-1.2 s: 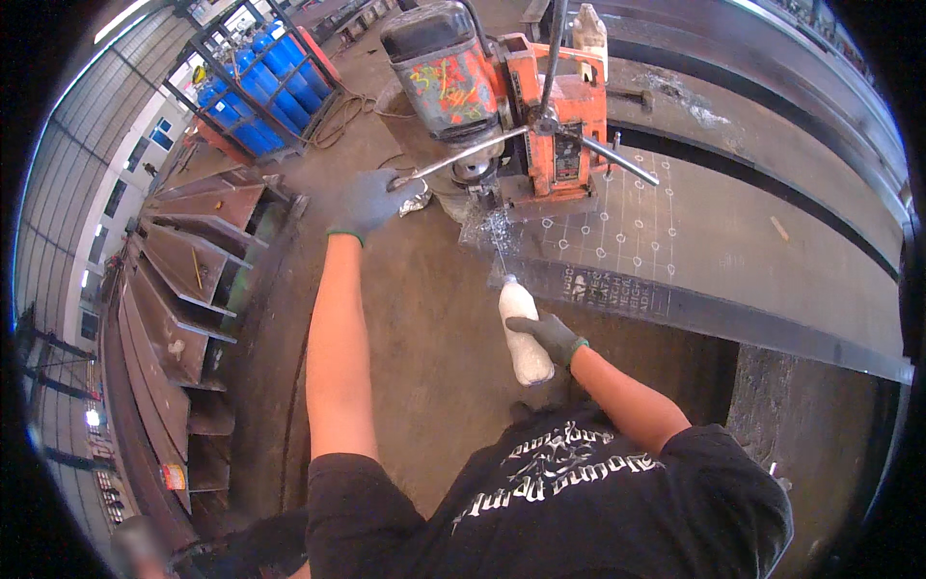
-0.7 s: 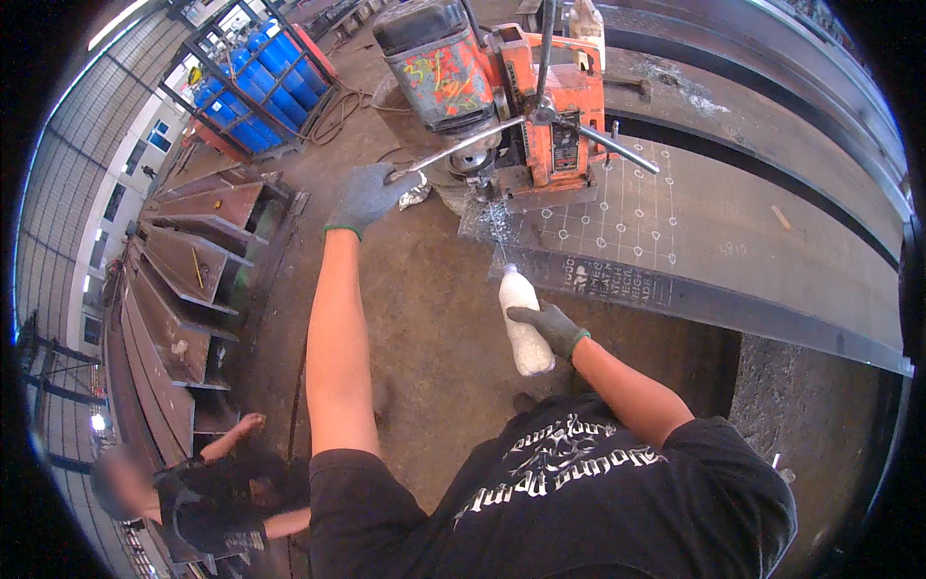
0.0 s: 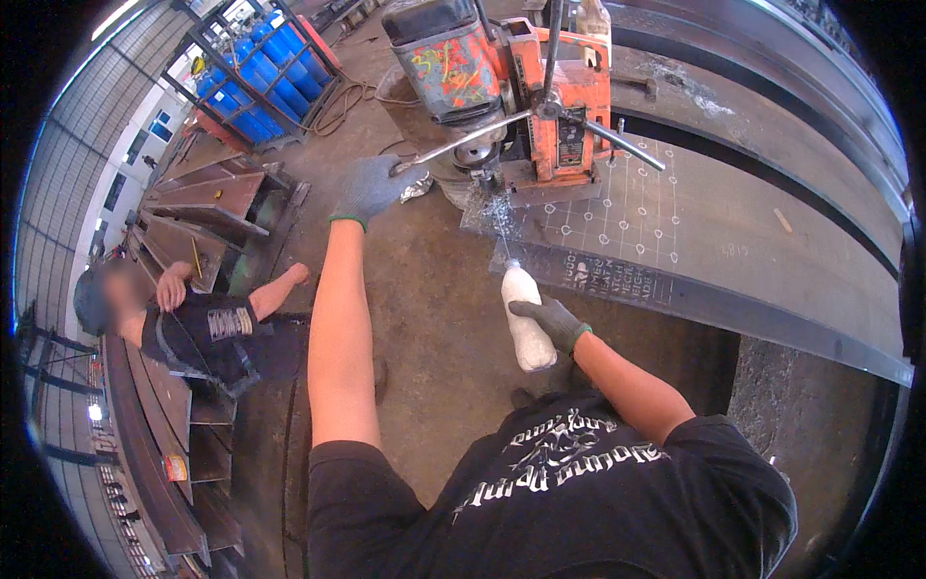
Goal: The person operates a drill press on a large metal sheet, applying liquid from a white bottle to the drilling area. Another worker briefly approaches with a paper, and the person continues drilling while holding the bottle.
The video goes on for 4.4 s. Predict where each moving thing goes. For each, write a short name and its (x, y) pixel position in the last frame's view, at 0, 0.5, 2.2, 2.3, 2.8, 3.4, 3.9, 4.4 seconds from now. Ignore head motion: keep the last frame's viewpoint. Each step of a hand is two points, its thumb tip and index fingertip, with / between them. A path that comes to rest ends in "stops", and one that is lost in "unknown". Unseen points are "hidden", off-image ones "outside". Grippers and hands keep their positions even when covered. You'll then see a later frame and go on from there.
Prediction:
white plastic bottle: (527, 317) (526, 315) (754, 246) (753, 245) (748, 230) hidden hidden hidden
orange magnetic drill press with feed handle: (509, 94) (509, 96) (519, 126) (519, 124) (513, 119) (543, 85) (534, 79) (530, 93)
left hand: (426, 170)/(392, 181) (428, 173)/(396, 184) (668, 242)/(669, 226) (665, 242)/(665, 225) (661, 245)/(660, 228) (654, 216)/(647, 209) (660, 218)/(653, 210) (664, 242)/(657, 231)
right hand: (511, 304)/(515, 301) (511, 307)/(515, 294) (743, 237)/(764, 234) (742, 237)/(763, 233) (745, 217)/(752, 213) (583, 51)/(566, 63) (583, 53)/(571, 65) (592, 61)/(577, 71)

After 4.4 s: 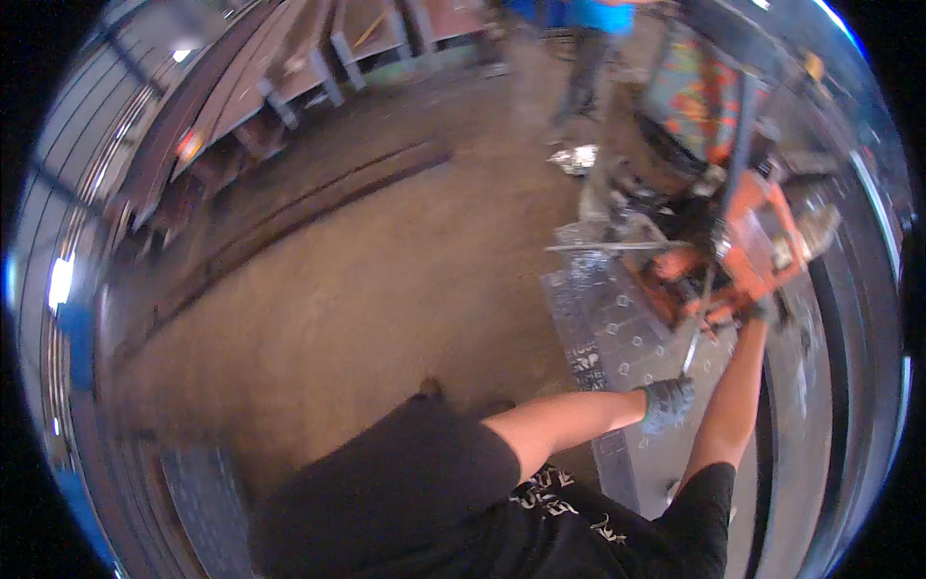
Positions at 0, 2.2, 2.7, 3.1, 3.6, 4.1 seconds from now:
orange magnetic drill press with feed handle: (719, 210) (716, 252) (723, 282) (727, 280) (736, 243) (733, 250)
left hand: (659, 422)/(665, 409) (813, 72)/(756, 33) unknown
right hand: (783, 251)/(766, 242) (729, 352)/(733, 357) (669, 380)/(672, 386) (772, 395)/(780, 393) (859, 328)/(872, 312) unknown

